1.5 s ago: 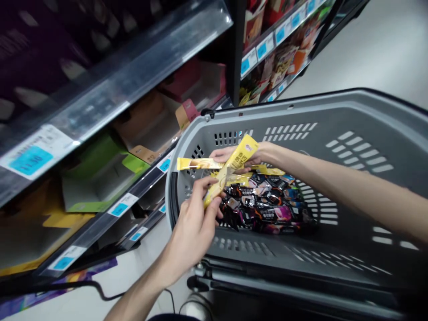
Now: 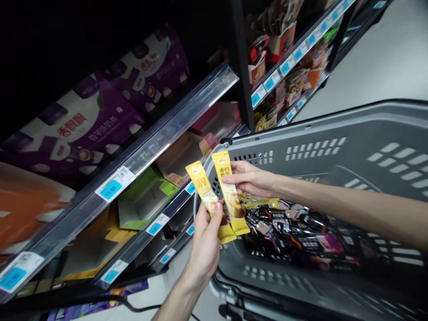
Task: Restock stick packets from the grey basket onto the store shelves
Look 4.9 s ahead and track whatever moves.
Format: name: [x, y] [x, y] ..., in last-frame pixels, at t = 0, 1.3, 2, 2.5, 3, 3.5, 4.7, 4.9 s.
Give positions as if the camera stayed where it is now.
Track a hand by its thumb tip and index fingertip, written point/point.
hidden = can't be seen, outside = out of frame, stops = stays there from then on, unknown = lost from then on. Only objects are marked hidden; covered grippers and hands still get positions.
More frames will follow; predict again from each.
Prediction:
yellow stick packet: [209, 201] [221, 196] [225, 188] [228, 183] [221, 177] [220, 178] [209, 188] [209, 187]
yellow stick packet: [231, 193] [236, 191] [240, 186] [242, 182] [236, 179] [244, 183] [231, 204] [231, 204]
left hand: [222, 200]/[222, 192] [236, 210]/[231, 194] [243, 219]/[226, 189] [243, 220]/[223, 187] [227, 205]/[214, 186] [212, 198]/[230, 199] [182, 200]/[190, 207] [184, 201]/[190, 208]
right hand: [222, 182]/[216, 175] [222, 181]/[220, 177] [225, 169]/[224, 167] [227, 163]/[227, 164] [228, 158]/[222, 160] [226, 164]/[227, 161] [219, 186]/[230, 185] [218, 185]/[230, 185]

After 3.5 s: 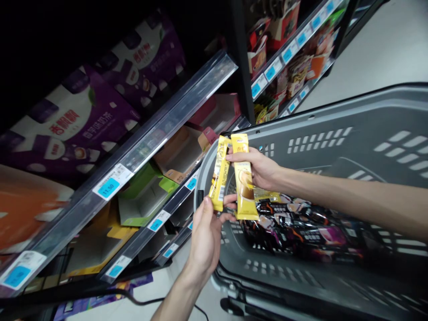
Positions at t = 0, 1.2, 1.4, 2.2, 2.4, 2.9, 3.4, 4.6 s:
yellow stick packet: [219, 173] [208, 183] stops
yellow stick packet: [244, 177] [231, 199] [231, 199] [231, 198] stops
left hand: [211, 194]/[230, 195] [181, 196]/[189, 204] [182, 197]/[189, 204] [189, 199]/[191, 204] stops
right hand: [225, 159]/[226, 155] [218, 181]/[230, 180] stops

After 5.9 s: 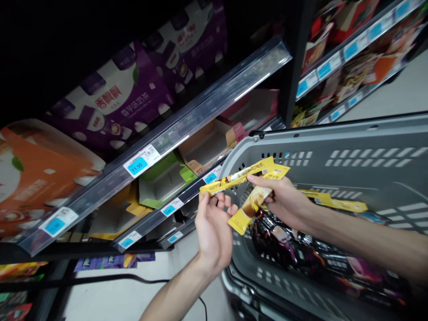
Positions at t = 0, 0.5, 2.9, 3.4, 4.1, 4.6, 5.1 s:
yellow stick packet: [236, 177] [238, 179] [87, 246] [104, 225] hidden hidden hidden
yellow stick packet: [258, 197] [258, 199] hidden [258, 226] [252, 228] [245, 209] [224, 219]
left hand: [209, 191]/[214, 195] [201, 190]/[214, 192] [74, 263]/[74, 260] [99, 226]/[100, 222] [136, 215]/[138, 208] [137, 225]/[142, 220] [209, 241]/[204, 227]

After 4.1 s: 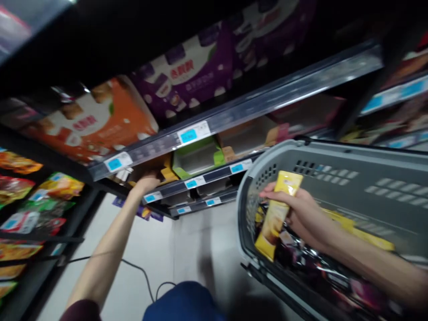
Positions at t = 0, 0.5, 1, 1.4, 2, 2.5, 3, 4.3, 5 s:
yellow stick packet: [278, 215] [275, 198] [251, 200] [253, 203] [250, 199] [256, 207] [220, 204] hidden hidden
left hand: [164, 178]/[166, 173] [175, 182]/[179, 179] [232, 214]/[230, 202] [224, 216]/[233, 220] [221, 207]/[224, 205] [226, 209]/[229, 196] [201, 210]/[213, 198] [172, 178]/[164, 181] [252, 236]/[277, 238]
right hand: [265, 192]/[267, 190] [284, 172]/[276, 178] [269, 191]/[263, 188] [272, 204]/[271, 186] [270, 197]/[269, 187] [264, 203]/[268, 203] [257, 220]/[249, 213] [266, 205]/[265, 207] [289, 196]/[286, 194]

